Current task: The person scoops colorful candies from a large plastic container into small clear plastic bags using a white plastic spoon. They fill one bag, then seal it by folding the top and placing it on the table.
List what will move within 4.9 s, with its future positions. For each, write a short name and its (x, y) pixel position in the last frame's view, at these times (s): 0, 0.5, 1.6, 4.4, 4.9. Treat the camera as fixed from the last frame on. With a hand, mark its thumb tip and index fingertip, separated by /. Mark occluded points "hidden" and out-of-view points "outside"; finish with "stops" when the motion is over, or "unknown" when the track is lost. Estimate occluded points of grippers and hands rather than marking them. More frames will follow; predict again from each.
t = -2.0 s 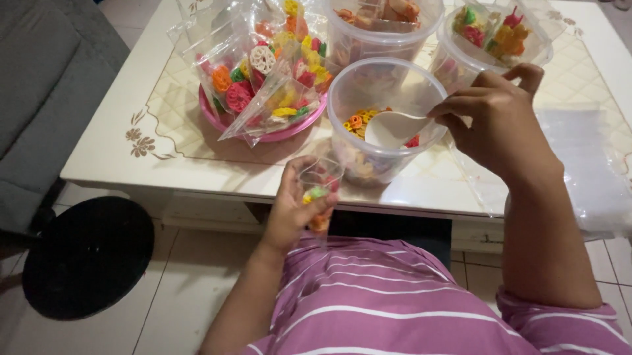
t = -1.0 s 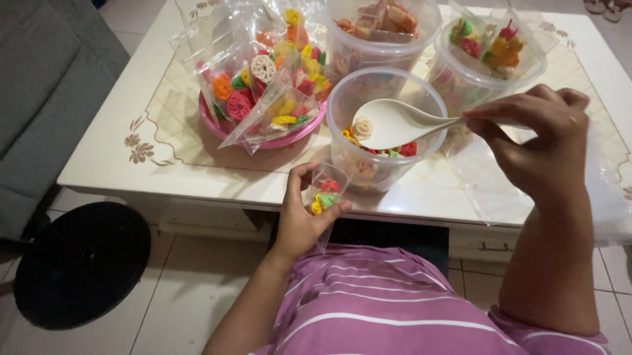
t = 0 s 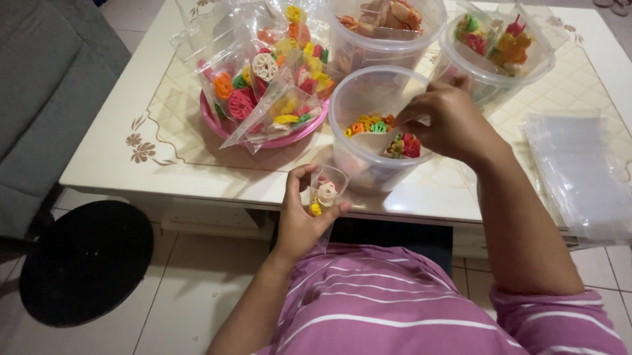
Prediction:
white plastic spoon: (385, 138) (415, 128) (398, 123) (416, 138) (416, 138)
small clear plastic bag of candies: (324, 199) (327, 199) (333, 195) (401, 203) (405, 205)
right hand: (407, 127)/(401, 129) (461, 129)/(463, 118) (467, 124)/(457, 144) (389, 255)/(367, 174) (391, 252)/(371, 171)

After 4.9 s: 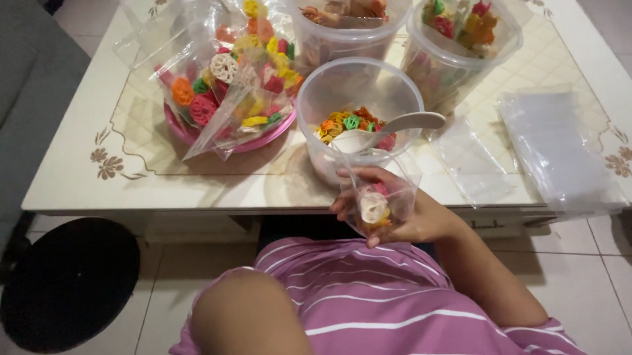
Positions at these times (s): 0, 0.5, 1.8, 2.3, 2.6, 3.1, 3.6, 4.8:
white plastic spoon: (380, 133) (380, 133) (370, 113) (375, 111) (388, 116) (382, 115) (360, 124) (390, 124)
small clear plastic bag of candies: (375, 203) (378, 206) (298, 213) (303, 209) (309, 209) (310, 206) (306, 209) (314, 202)
right hand: (364, 253)/(338, 171) (368, 256)/(342, 175) (393, 97)/(389, 107) (411, 114)/(408, 102) (433, 117)/(433, 113) (415, 105)/(407, 109) (390, 117)/(386, 110) (441, 114)/(444, 121)

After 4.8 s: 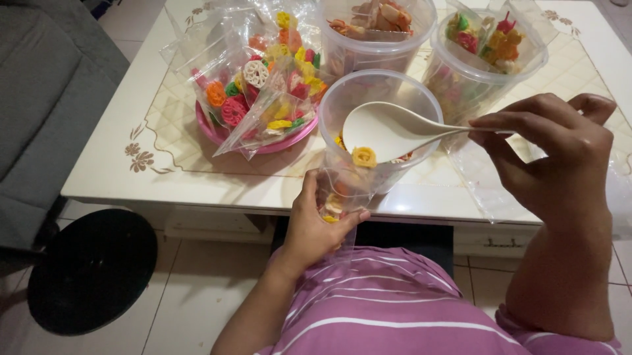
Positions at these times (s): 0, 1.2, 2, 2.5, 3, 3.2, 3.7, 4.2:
white plastic spoon: (420, 131) (390, 129) (408, 126) (404, 131) stops
right hand: (473, 124)/(476, 131) (410, 123)/(408, 126) (446, 127)/(452, 119) (448, 137)/(455, 134) (446, 137)/(453, 137) (447, 136)/(453, 138) (449, 138)/(451, 141) (425, 139)/(430, 131)

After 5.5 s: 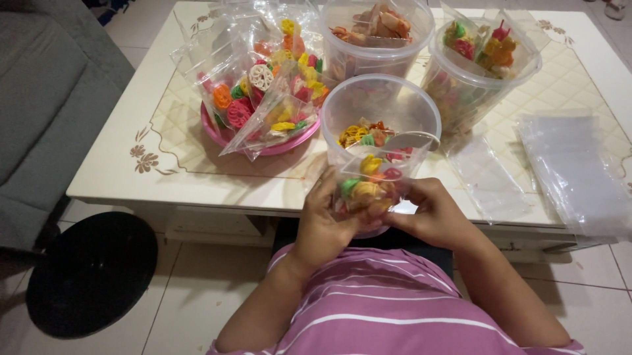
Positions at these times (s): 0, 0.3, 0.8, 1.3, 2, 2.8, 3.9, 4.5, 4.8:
white plastic spoon: (390, 143) (390, 143) (390, 143) (390, 143) (390, 143) (374, 138) (397, 122) (423, 135) (432, 148)
small clear plastic bag of candies: (367, 189) (365, 195) (365, 197) (366, 200) (340, 206) (322, 215) (327, 216) (344, 225) (349, 232)
left hand: (393, 212)/(375, 189) (380, 209)/(367, 183) (377, 195)/(367, 177) (383, 200)/(371, 177) (362, 191)/(359, 185) (342, 207)/(335, 177) (347, 208)/(342, 189) (364, 219)/(365, 195) (370, 226)/(373, 202)
right hand: (373, 220)/(379, 201) (374, 224)/(381, 208) (373, 219)/(378, 201) (380, 213)/(391, 199) (397, 193)/(398, 170) (400, 125)/(396, 124) (440, 121)/(438, 115) (477, 131)/(481, 126) (486, 132)/(486, 135)

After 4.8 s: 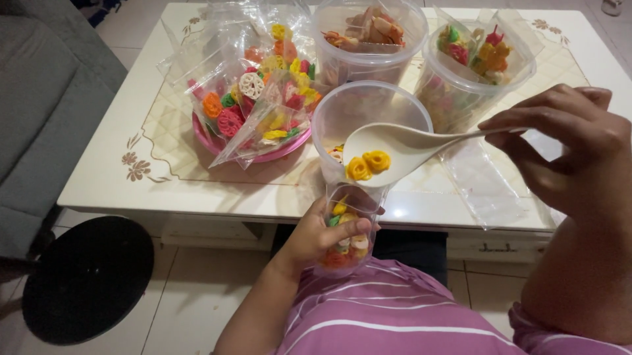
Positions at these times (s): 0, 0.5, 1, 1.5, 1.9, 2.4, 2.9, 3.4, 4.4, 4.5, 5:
white plastic spoon: (430, 146) (432, 138) (367, 137) (383, 137) (426, 137) (390, 129) (378, 139) (408, 128) (383, 144) stops
small clear plastic bag of candies: (347, 232) (346, 230) (358, 246) (348, 240) (343, 234) (345, 236) (343, 234) (344, 234) (344, 210) (355, 209) (381, 199)
left hand: (368, 226)/(370, 201) (368, 224)/(369, 198) (383, 263)/(388, 231) (371, 248)/(373, 219) (366, 229)/(369, 210) (363, 223)/(371, 209) (362, 228)/(368, 215) (363, 224)/(368, 208) (352, 199)/(363, 173) (365, 204)/(372, 157) (393, 228)/(374, 181)
right hand: (485, 129)/(485, 132) (495, 123)/(497, 132) (389, 117)/(389, 122) (430, 128)/(427, 118) (488, 124)/(488, 125) (414, 116)/(408, 115) (416, 133)/(413, 125) (459, 124)/(465, 122) (395, 217)/(405, 184) (375, 245)/(384, 198) (376, 217)/(387, 204)

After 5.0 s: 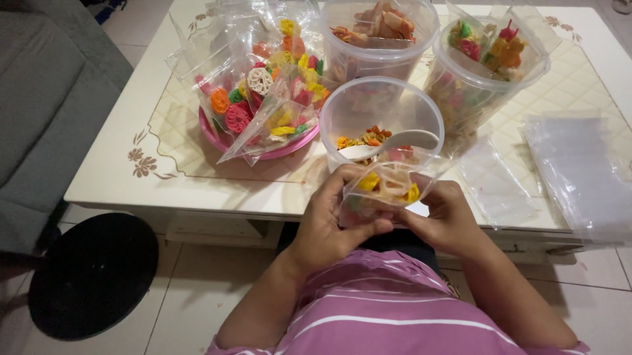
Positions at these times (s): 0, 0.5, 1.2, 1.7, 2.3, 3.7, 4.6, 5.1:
small clear plastic bag of candies: (383, 194) (378, 196) (365, 205) (374, 211) (375, 218) (386, 224) (407, 209) (410, 200)
left hand: (395, 223)/(376, 176) (401, 217)/(388, 187) (387, 196)/(387, 178) (381, 193)/(386, 190) (379, 192)/(380, 206) (382, 204)/(384, 209) (314, 241)/(308, 230) (289, 249)/(299, 243)
right hand: (378, 213)/(389, 200) (383, 212)/(388, 197) (384, 228)/(391, 206) (403, 194)/(409, 195) (393, 200)/(398, 196) (388, 205)/(391, 205) (418, 186)/(429, 185) (424, 180)/(435, 179)

